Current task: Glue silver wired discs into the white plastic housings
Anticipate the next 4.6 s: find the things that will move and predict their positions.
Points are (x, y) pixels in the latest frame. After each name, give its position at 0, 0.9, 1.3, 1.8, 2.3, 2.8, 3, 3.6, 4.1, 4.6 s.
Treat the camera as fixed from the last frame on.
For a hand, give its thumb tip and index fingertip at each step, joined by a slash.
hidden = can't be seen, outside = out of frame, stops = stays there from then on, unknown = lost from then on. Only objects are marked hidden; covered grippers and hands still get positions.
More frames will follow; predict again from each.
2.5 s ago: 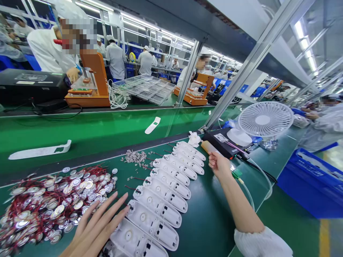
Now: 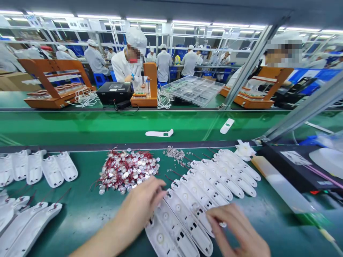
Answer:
silver wired disc: (167, 193) (187, 197) stops
silver wired disc: hidden hidden (148, 166) (140, 163) (170, 193) (204, 192) (198, 191) (195, 190) stops
silver wired disc: hidden hidden hidden hidden hidden hidden hidden (152, 161) (168, 188) (185, 202)
left hand: (162, 190)/(166, 189) (151, 168)/(151, 171) (152, 167)/(153, 166) (151, 163)/(152, 162) (166, 194)/(167, 199) (149, 166)/(148, 168) (147, 165)/(147, 167) (149, 164)/(152, 160) (167, 185)/(170, 189) (138, 190)/(140, 191)
right hand: (214, 216)/(208, 217) (199, 195)/(195, 201) (197, 194)/(193, 201) (195, 194)/(186, 196) (180, 197)/(172, 199) (213, 191)/(211, 194) (207, 191)/(205, 195) (203, 187)/(196, 189) (178, 191)/(175, 177) (196, 203)/(194, 206)

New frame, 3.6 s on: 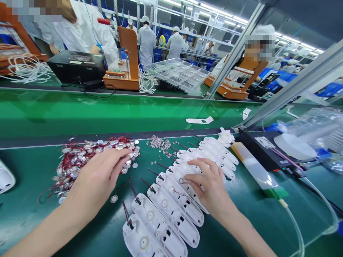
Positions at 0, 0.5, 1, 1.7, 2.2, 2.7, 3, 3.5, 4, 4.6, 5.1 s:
silver wired disc: (131, 155) (153, 188) (173, 201) (150, 218) (150, 217) (148, 216) stops
silver wired disc: hidden hidden hidden hidden (115, 172) (121, 173) (145, 201) (165, 214) (164, 205) (162, 204) (162, 204)
silver wired disc: hidden hidden hidden hidden hidden hidden hidden hidden hidden (119, 173) (140, 209)
left hand: (126, 160)/(131, 154) (150, 185)/(154, 188) (114, 192)/(116, 192) (108, 191)/(109, 200) (108, 173)/(112, 174) (113, 173)/(119, 173) (137, 202)/(140, 203) (95, 203)/(109, 199) (107, 178)/(115, 181) (108, 174)/(122, 170) (135, 205)/(137, 208)
right hand: (189, 178)/(183, 181) (164, 191)/(161, 175) (185, 201)/(183, 205) (162, 215)/(157, 224) (159, 214)/(155, 220) (154, 222)/(146, 223) (153, 223)/(153, 205) (174, 213)/(171, 215) (175, 201)/(172, 206) (181, 205)/(164, 205) (151, 216)/(147, 204)

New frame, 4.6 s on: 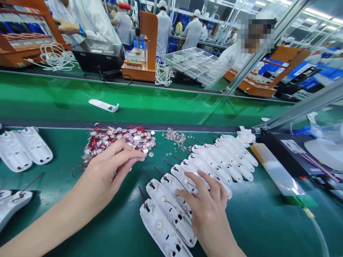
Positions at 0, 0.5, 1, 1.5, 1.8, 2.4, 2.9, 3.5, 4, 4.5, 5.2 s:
white plastic housing: (177, 193) (177, 193) (177, 193) (177, 193) (177, 193) (177, 193) (177, 193) (177, 193) (177, 193) (177, 193) (200, 200)
white plastic housing: (187, 181) (187, 181) (187, 181) (187, 181) (187, 181) (187, 181) (187, 181) (187, 181) (187, 181) (207, 195) (221, 188)
white plastic housing: (197, 175) (197, 175) (197, 175) (197, 175) (197, 175) (197, 175) (197, 175) (197, 175) (197, 175) (213, 186) (226, 179)
white plastic housing: (209, 171) (209, 171) (209, 171) (209, 171) (209, 171) (209, 171) (209, 171) (209, 171) (209, 171) (225, 177) (240, 165)
silver wired disc: (196, 175) (196, 175) (196, 175) (196, 175) (196, 175) (196, 175) (196, 175) (196, 175) (196, 175) (196, 175) (198, 168)
silver wired disc: (177, 193) (177, 192) (177, 192) (177, 192) (177, 192) (177, 192) (177, 192) (177, 192) (177, 192) (177, 192) (180, 186)
silver wired disc: (142, 158) (161, 193) (177, 199) (160, 226) (158, 226) (159, 226) (159, 225) (159, 225) (159, 225) (159, 225) hidden
silver wired disc: hidden hidden hidden hidden (140, 160) (163, 216) (209, 168) (208, 170) (205, 167) (207, 167) (209, 159)
left hand: (134, 158)/(146, 156) (157, 189)/(159, 192) (125, 168)/(131, 171) (131, 164)/(135, 166) (135, 162)/(139, 162) (160, 211)/(166, 219) (156, 195)/(163, 188) (153, 187)/(159, 184) (166, 173)/(174, 174) (178, 184)/(194, 174) (179, 176)/(189, 167)
right hand: (197, 197)/(180, 193) (174, 201)/(170, 190) (190, 200)/(188, 203) (170, 225)/(168, 232) (168, 226)/(163, 227) (176, 215)/(171, 211) (221, 168)/(217, 171) (214, 165)/(210, 170) (210, 166)/(203, 168) (236, 162)/(227, 162) (258, 165)/(250, 163)

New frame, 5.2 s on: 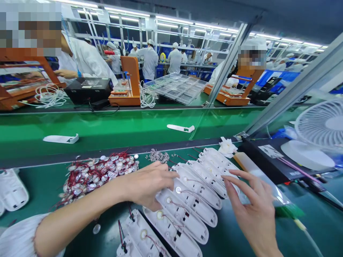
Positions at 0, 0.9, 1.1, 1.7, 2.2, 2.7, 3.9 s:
white plastic housing: (130, 251) (130, 251) outside (153, 180) (169, 135) (178, 134) (178, 134)
white plastic housing: (148, 238) (148, 238) (156, 249) (151, 164) (167, 130) (174, 130) (174, 130)
white plastic housing: (171, 230) (150, 128) stops
white plastic housing: (183, 215) (150, 125) stops
white plastic housing: (193, 202) (151, 121) stops
white plastic housing: (199, 186) (151, 117) stops
white plastic housing: (207, 178) (207, 178) (207, 178) (207, 178) (207, 178) (204, 184) (197, 246)
white plastic housing: (215, 174) (215, 174) (215, 174) (215, 174) (215, 174) (213, 178) (200, 224)
white plastic housing: (219, 168) (219, 168) (219, 168) (219, 168) (219, 168) (221, 176) (212, 213)
white plastic housing: (221, 163) (221, 163) (221, 163) (221, 163) (221, 163) (217, 166) (208, 197)
white plastic housing: (223, 159) (223, 159) (223, 159) (223, 159) (223, 159) (216, 158) (204, 183)
silver wired disc: hidden hidden outside (140, 174) hidden hidden hidden
left hand: (159, 202)/(168, 191) (145, 174)/(149, 170) outside/(136, 247) (139, 164)/(137, 167) (164, 131)/(162, 129) (190, 180)/(193, 173) (126, 188)/(128, 189)
right hand: (227, 181)/(222, 178) (233, 184)/(229, 184) (233, 188)/(229, 186) (233, 193)/(229, 189) (247, 188)/(242, 184) (220, 153)/(216, 151) (210, 170)/(206, 169)

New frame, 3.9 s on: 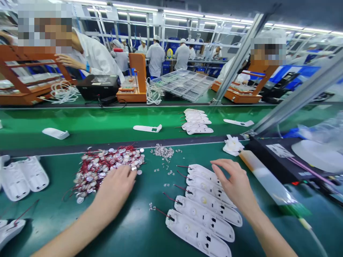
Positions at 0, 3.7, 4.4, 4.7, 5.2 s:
silver wired disc: (133, 168) (203, 201) stops
silver wired disc: hidden (170, 236) (187, 230) (186, 229) (186, 227)
silver wired disc: hidden hidden (119, 183) (128, 185) (165, 231)
left hand: (132, 179)/(134, 180) (143, 221)/(148, 214) (116, 189)/(116, 190) (125, 190)/(128, 185) (160, 229)/(166, 235)
right hand: (214, 165)/(210, 165) (193, 228)/(186, 231) (201, 228)/(199, 235) (202, 231)/(190, 230) (186, 249)/(183, 226)

